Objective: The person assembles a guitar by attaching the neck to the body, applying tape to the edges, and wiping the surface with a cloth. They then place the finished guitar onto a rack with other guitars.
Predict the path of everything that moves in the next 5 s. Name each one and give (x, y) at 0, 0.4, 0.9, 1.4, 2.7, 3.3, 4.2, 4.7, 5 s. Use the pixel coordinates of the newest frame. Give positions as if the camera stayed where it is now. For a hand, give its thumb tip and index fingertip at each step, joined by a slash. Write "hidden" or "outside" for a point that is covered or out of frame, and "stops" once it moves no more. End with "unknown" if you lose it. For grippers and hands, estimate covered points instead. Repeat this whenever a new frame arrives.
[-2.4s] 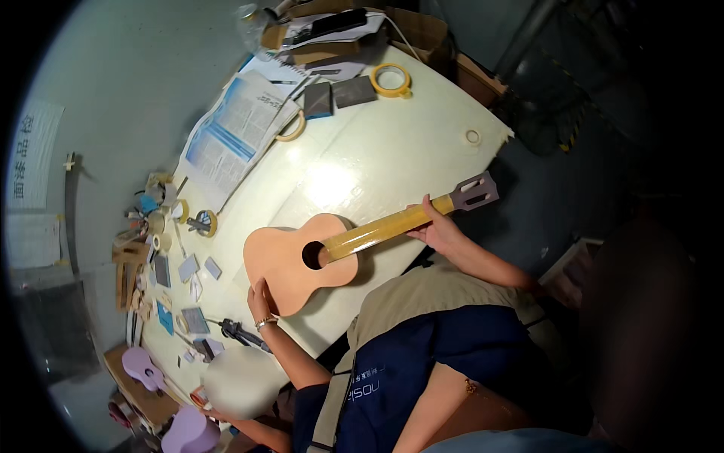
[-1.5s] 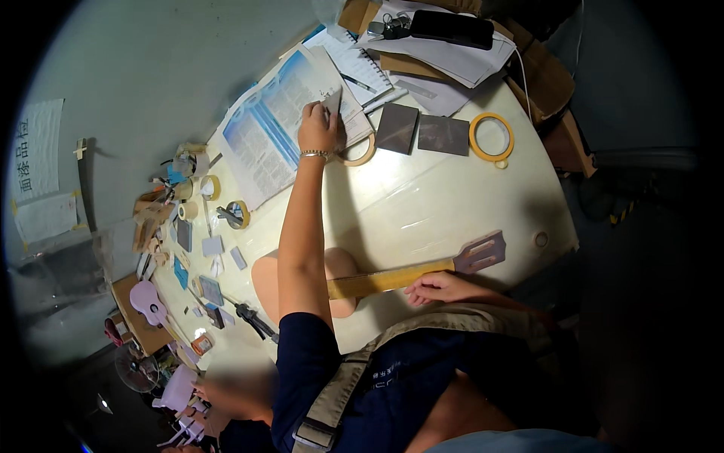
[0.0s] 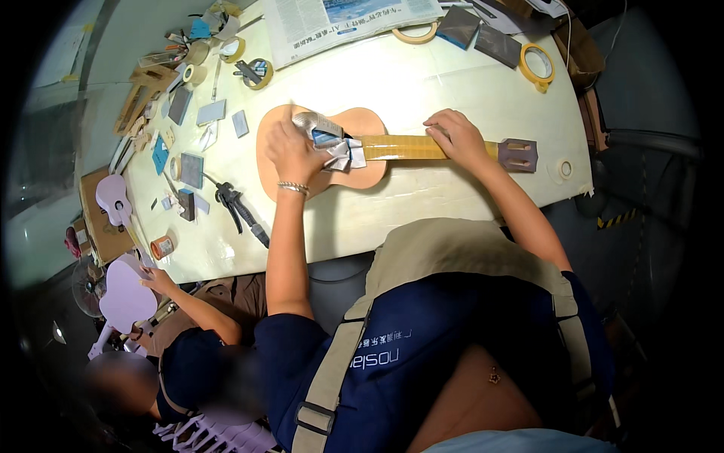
light tan wooden guitar: (368, 148) (368, 148) (368, 148) (368, 148) (371, 145) (443, 144) (470, 150) stops
small white masking tape roll: (565, 169) (565, 169) (565, 169) (565, 169) (567, 168) (575, 218) (535, 205) (612, 184) (611, 186)
newspaper sheet with blue graphics: (328, 142) (340, 137) (332, 155) (346, 147) (349, 153) hidden hidden hidden hidden
left hand: (328, 149)/(291, 109) (336, 136)/(332, 108) (325, 137)/(316, 97) (346, 169)/(345, 141) (432, 147)/(432, 123) (375, 155)/(382, 153) (470, 206)/(468, 200) (345, 174)/(347, 174) (347, 173)/(348, 174)
right hand: (432, 130)/(432, 126) (431, 133)/(434, 137) (432, 134)/(437, 138) (432, 135)/(440, 140) (564, 173)/(564, 174) (564, 217)/(562, 205) (483, 205)/(509, 181) (600, 177)/(617, 165) (598, 178)/(616, 169)

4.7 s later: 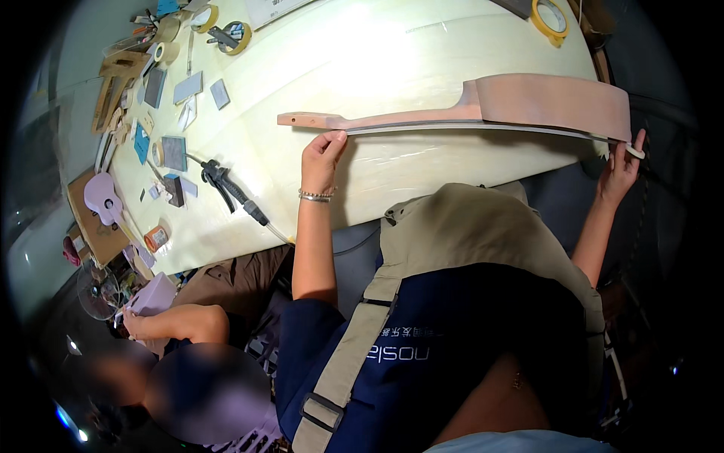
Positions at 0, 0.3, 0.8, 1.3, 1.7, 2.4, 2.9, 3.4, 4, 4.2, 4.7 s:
light tan wooden guitar: (486, 102) (486, 102) (486, 102) (486, 102) (486, 102) (486, 102) (549, 95) (651, 162) (480, 152) (490, 172) (516, 181)
small white masking tape roll: (635, 152) (633, 153) (630, 154) (624, 149) (625, 150) (621, 146) (604, 137) hidden hidden hidden hidden
left hand: (342, 134)/(344, 134) (344, 133)/(346, 134) (345, 146)/(347, 130) (358, 150)/(359, 130) (414, 141)/(428, 121) (458, 130)/(478, 125) (546, 122)/(563, 57) unknown
right hand: (622, 142)/(638, 132) (619, 143)/(636, 135) (618, 143)/(635, 136) (610, 138)/(617, 130) (606, 138)/(619, 130) (597, 133)/(612, 126) (569, 122)/(599, 120) unknown

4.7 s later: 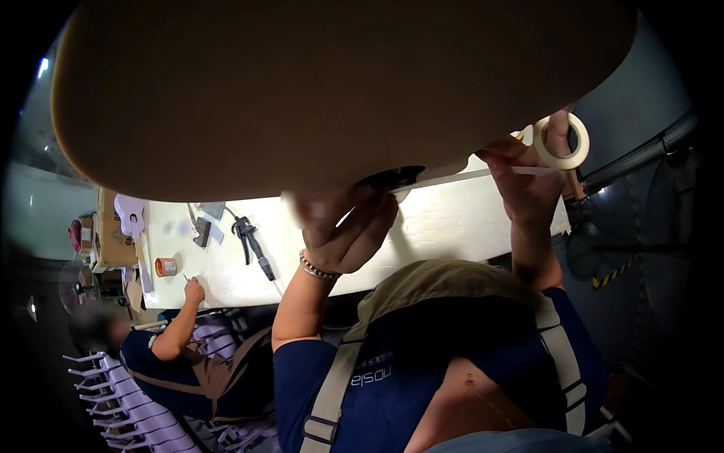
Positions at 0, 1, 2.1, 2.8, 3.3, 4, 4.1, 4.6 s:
light tan wooden guitar: (385, 147) (384, 148) (381, 190) (398, 196) (401, 196) (407, 191) stops
small white masking tape roll: (561, 140) (567, 125) (434, 196) (455, 196) (455, 197) (538, 189) stops
left hand: (384, 198)/(390, 204) (388, 200)/(402, 187) (377, 226)/(362, 213) (385, 231)/(379, 221) (373, 234)/(378, 225) (384, 241)/(392, 223) (388, 241)/(395, 222) (405, 241)/(415, 213)
right hand: (499, 153)/(559, 88) (502, 145)/(545, 66) (438, 211)/(431, 195) (442, 205)/(448, 181) (442, 206)/(448, 182) (525, 194)/(536, 177) stops

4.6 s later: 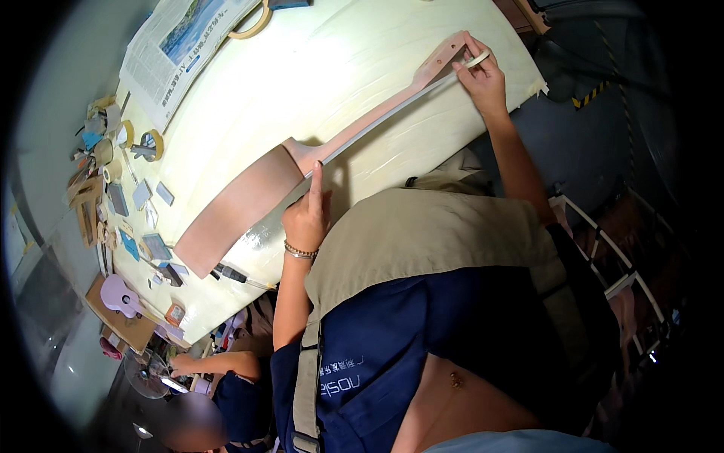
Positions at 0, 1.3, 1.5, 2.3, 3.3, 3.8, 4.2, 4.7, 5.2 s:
light tan wooden guitar: (287, 168) (287, 168) (287, 168) (270, 200) (277, 217) (305, 250) (452, 340) (456, 324) (468, 327)
small white masking tape roll: (476, 59) (487, 100) (493, 76) hidden (512, 80) stops
newspaper sheet with blue graphics: hidden hidden hidden (245, 211) (264, 215) (301, 226) hidden hidden hidden
left hand: (325, 192)/(316, 163) (408, 93)/(408, 93) (409, 89)/(408, 89) (349, 134)/(339, 127) (249, 236)/(231, 230) (247, 249)/(223, 221) (366, 242)/(360, 214) (368, 261)/(385, 237) (360, 274)/(368, 253)
right hand: (455, 65)/(465, 36) (459, 96)/(476, 78) (465, 76)/(485, 59) (455, 100)/(457, 55) (408, 121)/(399, 94) (437, 152)/(419, 127) (530, 371)/(536, 354) (429, 304)/(431, 306) (453, 324)/(450, 323)

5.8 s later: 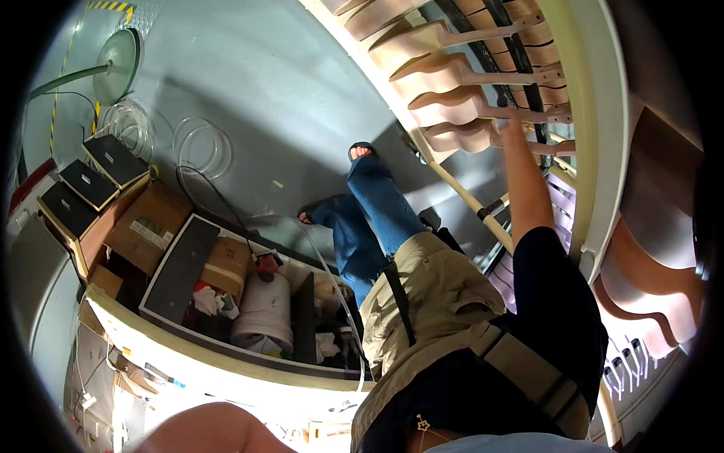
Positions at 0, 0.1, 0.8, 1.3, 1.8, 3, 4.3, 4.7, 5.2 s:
reddish-brown wooden guitar: (481, 136) (481, 136) (445, 127) (285, 285) outside (250, 412) (256, 415) stops
newspaper sheet with landscape photo: (220, 412) (220, 412) (220, 412) (220, 412) (220, 412) (212, 400) (243, 430) (251, 421) (281, 398)
left hand: (59, 366)/(38, 323) (63, 373)/(41, 336) (292, 396)/(275, 386) unknown
right hand: (513, 106)/(506, 112) (519, 103)/(517, 109) (450, 142)/(462, 135) (276, 267)/(291, 237) unknown

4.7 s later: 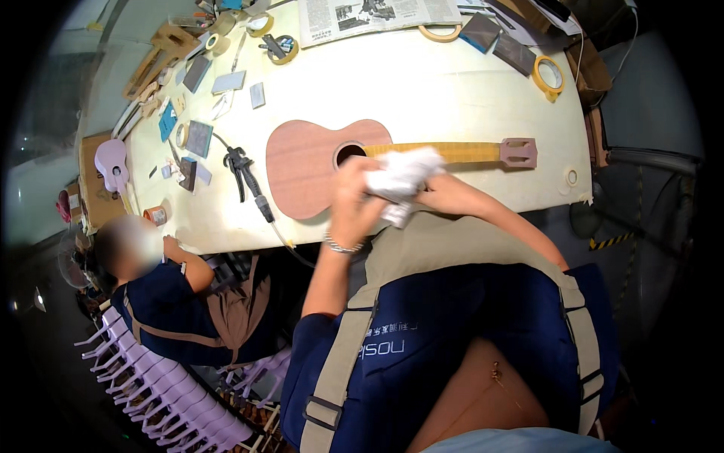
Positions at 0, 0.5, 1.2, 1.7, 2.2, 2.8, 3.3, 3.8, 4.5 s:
reddish-brown wooden guitar: (376, 154) (376, 154) (376, 154) (376, 154) (376, 154) (372, 161) (399, 140) (461, 130) (467, 133)
small white masking tape roll: (571, 177) (571, 177) (571, 177) (571, 177) (571, 177) (571, 177) (574, 179) (558, 215) (530, 179)
newspaper sheet with landscape photo: (402, 179) (346, 163) (352, 162) (352, 157) (352, 159) (347, 164) hidden hidden hidden
left hand: (385, 191)/(380, 173) (341, 161)/(345, 113) (344, 163)/(342, 118) (375, 181)/(356, 159) (341, 164)/(339, 156) (433, 166)/(436, 135) (244, 112)/(257, 105) (397, 138)/(418, 151) (457, 184)/(454, 178)
right hand: (406, 192)/(405, 181) (426, 134)/(428, 136) (424, 134)/(429, 138) (425, 134)/(431, 138) (425, 133)/(430, 137) (523, 178)/(524, 180) (573, 185)/(571, 181) (544, 215)/(542, 198) (474, 179)/(506, 154)

